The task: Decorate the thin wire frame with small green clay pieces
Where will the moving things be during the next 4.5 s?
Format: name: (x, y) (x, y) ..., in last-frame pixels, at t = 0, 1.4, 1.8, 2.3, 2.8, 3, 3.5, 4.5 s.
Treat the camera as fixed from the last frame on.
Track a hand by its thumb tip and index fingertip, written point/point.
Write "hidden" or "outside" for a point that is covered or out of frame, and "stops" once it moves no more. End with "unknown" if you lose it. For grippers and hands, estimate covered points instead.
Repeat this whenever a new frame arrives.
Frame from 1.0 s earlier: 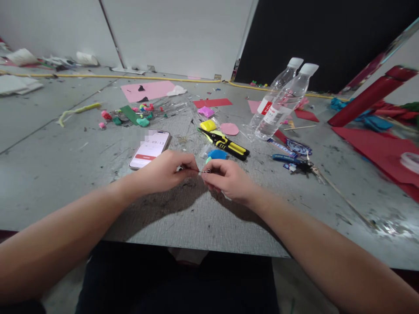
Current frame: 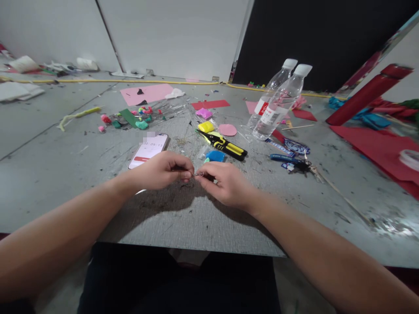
thin wire frame with green clay pieces: (179, 171) (171, 188) (177, 187) (181, 189) (177, 188) (176, 186) (169, 177) (183, 156)
yellow and black pliers: (223, 145) (223, 145) (223, 145) (223, 145) (223, 145) (221, 143) (220, 146) (195, 148)
left hand: (190, 176)/(187, 182) (194, 183)/(192, 184) (195, 179)/(194, 181) (197, 180)/(195, 181) (195, 178)/(199, 176) (195, 177)/(198, 174) (192, 167)/(193, 165) (180, 140)/(175, 141)
right hand: (195, 180)/(199, 186) (203, 185)/(203, 190) (203, 178)/(202, 183) (202, 176)/(199, 177) (210, 161)/(209, 150) (221, 150)/(225, 144) (228, 158)/(226, 147) (202, 163)/(202, 161)

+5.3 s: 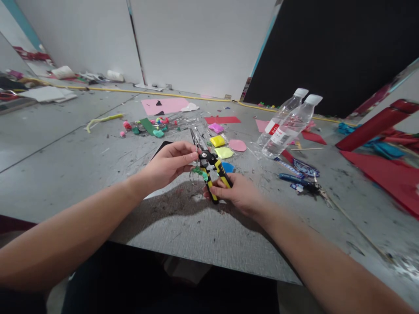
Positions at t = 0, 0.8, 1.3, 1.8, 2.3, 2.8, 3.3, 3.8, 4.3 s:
thin wire frame with green clay pieces: (199, 171) (191, 162) (174, 163) (172, 164) (174, 166) (176, 166) (175, 169) (174, 168) (168, 167)
yellow and black pliers: (210, 166) (214, 163) (230, 158) (230, 158) (228, 159) (227, 158) (227, 161) (221, 165) (217, 169)
left hand: (201, 156)/(195, 154) (193, 144)/(190, 143) (191, 151)/(194, 147) (192, 157)/(194, 153) (191, 158)/(194, 156) (194, 159)/(192, 156) (196, 159)/(193, 159) (195, 159)/(190, 159) (192, 157)/(188, 157)
right hand: (205, 190)/(214, 188) (215, 182)/(218, 185) (237, 166)/(238, 170) (242, 164)/(241, 168) (241, 165)/(238, 167) (241, 166)/(236, 168) (238, 169)/(235, 171) (234, 174)/(230, 177) (229, 178)/(225, 184)

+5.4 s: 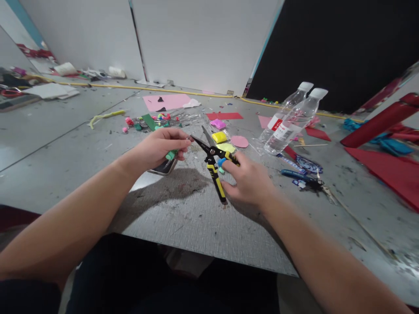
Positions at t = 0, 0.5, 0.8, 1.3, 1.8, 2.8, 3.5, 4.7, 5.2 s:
thin wire frame with green clay pieces: (172, 155) (169, 158) (167, 162) (163, 165) (164, 166) (165, 165) (164, 164) (176, 167) (178, 160)
yellow and black pliers: (214, 159) (213, 160) (216, 163) (216, 167) (216, 166) (217, 163) (215, 164) (224, 161) (226, 162)
left hand: (189, 146)/(187, 144) (191, 145)/(195, 142) (192, 151)/(190, 152) (191, 160)/(184, 161) (191, 162)/(188, 162) (192, 161)/(184, 153) (191, 160)/(183, 154) (199, 161)/(191, 162) (192, 162)/(190, 158)
right hand: (224, 178)/(222, 172) (211, 193)/(224, 173) (220, 182)/(222, 177) (223, 184)/(222, 181) (226, 183)/(224, 178) (225, 177)/(223, 172) (228, 181)/(223, 174) (239, 163)/(233, 157) (235, 169)/(236, 166)

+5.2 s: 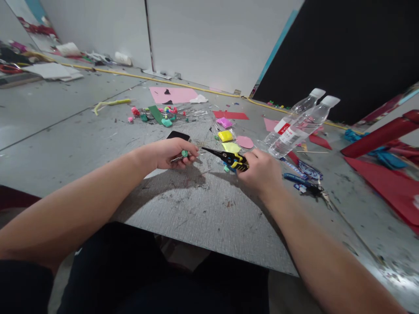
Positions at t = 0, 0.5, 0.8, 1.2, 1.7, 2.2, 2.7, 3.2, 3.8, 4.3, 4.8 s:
thin wire frame with green clay pieces: (185, 154) (192, 167) (197, 179) (201, 184) (200, 185) (202, 182) (200, 186) (201, 187) (209, 169) (211, 163) (209, 161)
yellow and black pliers: (232, 160) (253, 157) (257, 162) stops
left hand: (200, 158)/(197, 153) (206, 157)/(206, 157) (214, 172)/(215, 171) (216, 179)/(214, 181) (216, 181)/(213, 183) (217, 175)/(213, 179) (215, 182)/(214, 180) (216, 184)/(210, 186) (214, 177)/(215, 172) (218, 170)/(216, 163) (218, 171)/(212, 160)
right hand: (240, 168)/(240, 165) (249, 163)/(258, 162) (236, 159)/(236, 166) (221, 172)/(224, 178) (222, 172)/(222, 177) (221, 168)/(220, 178) (213, 175)/(216, 179) (218, 176)/(220, 181) (221, 169)/(224, 171) (219, 174)/(222, 177) (215, 177)/(221, 177)

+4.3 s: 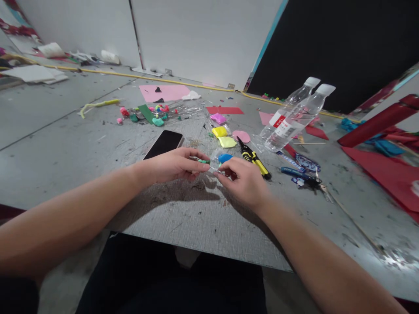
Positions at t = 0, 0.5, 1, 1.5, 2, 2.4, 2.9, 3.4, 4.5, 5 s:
left hand: (211, 170)/(210, 162) (212, 171)/(205, 159) (212, 168)/(201, 154) (210, 168)/(203, 153) (200, 149)/(206, 152) (199, 150)/(206, 155) (201, 148)/(208, 155) (203, 148)/(210, 157) (198, 144)/(203, 150) (199, 145)/(208, 154)
right hand: (213, 174)/(217, 176) (208, 177)/(215, 177) (208, 177)/(215, 184) (212, 175)/(213, 181) (214, 171)/(216, 173) (217, 171)/(215, 179) (217, 169)/(214, 175) (209, 175)/(213, 175) (215, 165)/(216, 176) (211, 171)/(213, 171)

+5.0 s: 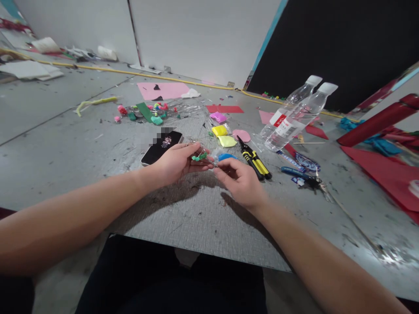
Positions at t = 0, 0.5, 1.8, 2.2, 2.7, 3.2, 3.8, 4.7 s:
thin wire frame with green clay pieces: (200, 157) (203, 163) (226, 158) (226, 158) (226, 159) (230, 159) stops
left hand: (199, 144)/(208, 153) (204, 148)/(210, 158) (212, 177)/(203, 182) (210, 180)/(201, 181) (210, 181)/(206, 186) (211, 176)/(205, 182) (210, 175)/(203, 185) (207, 170)/(200, 182)
right hand: (212, 171)/(214, 171) (209, 174)/(213, 177) (207, 170)/(216, 179) (206, 173)/(217, 179) (206, 174)/(215, 181) (208, 172)/(216, 178) (208, 167)/(219, 179) (212, 168)/(220, 182)

